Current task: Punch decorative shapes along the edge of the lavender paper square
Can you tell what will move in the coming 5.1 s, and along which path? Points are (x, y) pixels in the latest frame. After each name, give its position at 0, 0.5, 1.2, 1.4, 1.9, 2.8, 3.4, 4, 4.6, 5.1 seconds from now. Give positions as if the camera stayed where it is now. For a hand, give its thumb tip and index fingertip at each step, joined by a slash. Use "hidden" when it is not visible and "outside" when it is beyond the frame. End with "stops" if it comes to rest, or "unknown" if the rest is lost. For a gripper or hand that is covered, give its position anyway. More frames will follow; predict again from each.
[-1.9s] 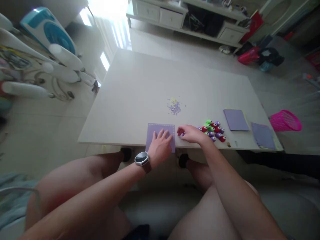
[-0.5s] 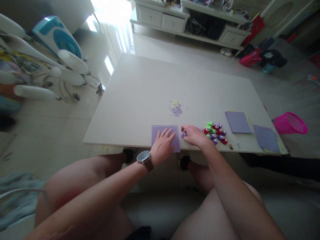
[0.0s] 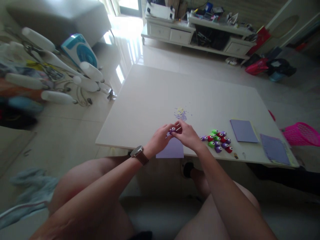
lavender paper square: (170, 144) (170, 144) (170, 144) (170, 144) (169, 143) (165, 139) (165, 140) (166, 140) (166, 143) (168, 144)
purple craft punch: (172, 131) (136, 123) (127, 114) (122, 106) stops
purple craft punch: (202, 139) (202, 139) (202, 139) (202, 139) (199, 138) (189, 141) (183, 141) (182, 141) stops
left hand: (174, 135)/(177, 129) (137, 124)/(138, 120) (139, 126)/(136, 119) (146, 128)/(144, 120) (174, 156)/(179, 148) (170, 150)/(173, 150) (172, 150)/(174, 150) (172, 150)/(174, 150) (173, 151)/(176, 143) (173, 152)/(178, 145)
right hand: (172, 133)/(173, 129) (164, 131)/(163, 127) (169, 136)/(168, 134) (169, 136)/(168, 133) (200, 139)/(196, 137) (193, 142)/(189, 141) (185, 142)/(182, 141) (184, 142)/(182, 142) (181, 141)/(183, 141) (181, 141)/(183, 142)

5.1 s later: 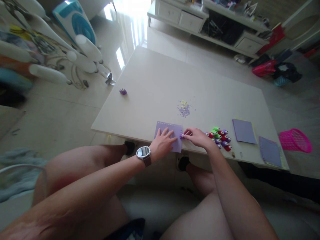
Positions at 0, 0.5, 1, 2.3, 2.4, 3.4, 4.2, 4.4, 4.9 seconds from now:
purple craft punch: (182, 137) (183, 136) (182, 137) (189, 137) (189, 137) (189, 136) (171, 126) (156, 120) (144, 109)
left hand: (172, 146)/(178, 139) (173, 147)/(178, 139) (173, 146)/(183, 135) (170, 144)/(175, 136) (170, 143)/(175, 136) (170, 144)/(175, 136) (170, 129)/(172, 126) (152, 122)/(156, 121) (154, 121)/(153, 122)
right hand: (182, 136)/(183, 137) (181, 135)/(183, 137) (181, 136)/(184, 136) (191, 137)/(188, 135) (191, 137)/(187, 133) (190, 138)/(186, 132) (179, 131)/(177, 125) (180, 132)/(178, 127) (181, 132)/(178, 129)

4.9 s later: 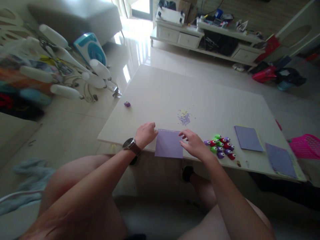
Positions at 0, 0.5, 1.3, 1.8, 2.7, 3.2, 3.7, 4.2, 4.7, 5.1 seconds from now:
purple craft punch: (146, 120) (135, 110) stops
purple craft punch: (207, 143) (207, 143) (205, 143) (191, 143) (185, 143) stops
left hand: (155, 131)/(155, 131) (147, 123)/(142, 117) (168, 153)/(174, 151) (170, 151)/(173, 153) (172, 151)/(174, 153) (172, 151)/(174, 152) (172, 151)/(174, 153) (174, 155)/(176, 153) (172, 153)/(177, 148) (173, 153)/(177, 148)
right hand: (181, 141)/(178, 138) (182, 142)/(179, 139) (207, 144)/(202, 143) (193, 145)/(190, 144) (188, 145)/(184, 144) (188, 145)/(184, 144) (188, 145)/(184, 144) (187, 146)/(183, 145) (184, 144)/(185, 145) (184, 144)/(184, 145)

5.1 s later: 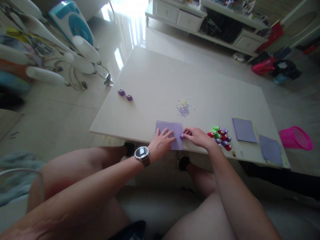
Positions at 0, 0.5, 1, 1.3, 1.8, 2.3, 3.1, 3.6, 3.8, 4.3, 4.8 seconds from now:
purple craft punch: (182, 136) (182, 136) (182, 136) (183, 136) (188, 138) (192, 138) (191, 138) (187, 134) (177, 132) (150, 116) (151, 121)
left hand: (171, 145)/(176, 139) (171, 145)/(176, 140) (171, 145)/(176, 140) (171, 144)/(176, 140) (171, 145)/(176, 141) (170, 145)/(176, 141) (170, 145)/(177, 141) (171, 141)/(177, 134) (177, 137)/(180, 129) (148, 118)/(153, 115) (152, 122)/(153, 118)
right hand: (182, 136)/(182, 136) (182, 135)/(182, 136) (181, 136)/(182, 136) (182, 137)/(183, 136) (190, 140)/(185, 137) (194, 140)/(189, 137) (190, 135)/(186, 127) (188, 136)/(186, 133) (177, 134)/(179, 130) (177, 131)/(177, 127) (177, 133)/(176, 131)

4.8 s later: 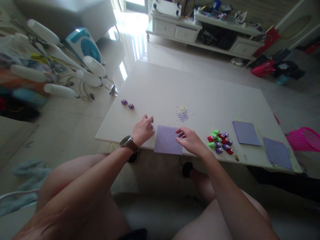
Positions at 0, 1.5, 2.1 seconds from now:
purple craft punch: (151, 127) (126, 110) (126, 110)
red craft punch: (210, 139) (210, 137) (198, 135)
left hand: (152, 128)/(154, 124) (163, 147)/(172, 147) (167, 147)/(170, 150)
right hand: (176, 138)/(175, 135) (211, 140)/(208, 138) (199, 137)/(198, 135)

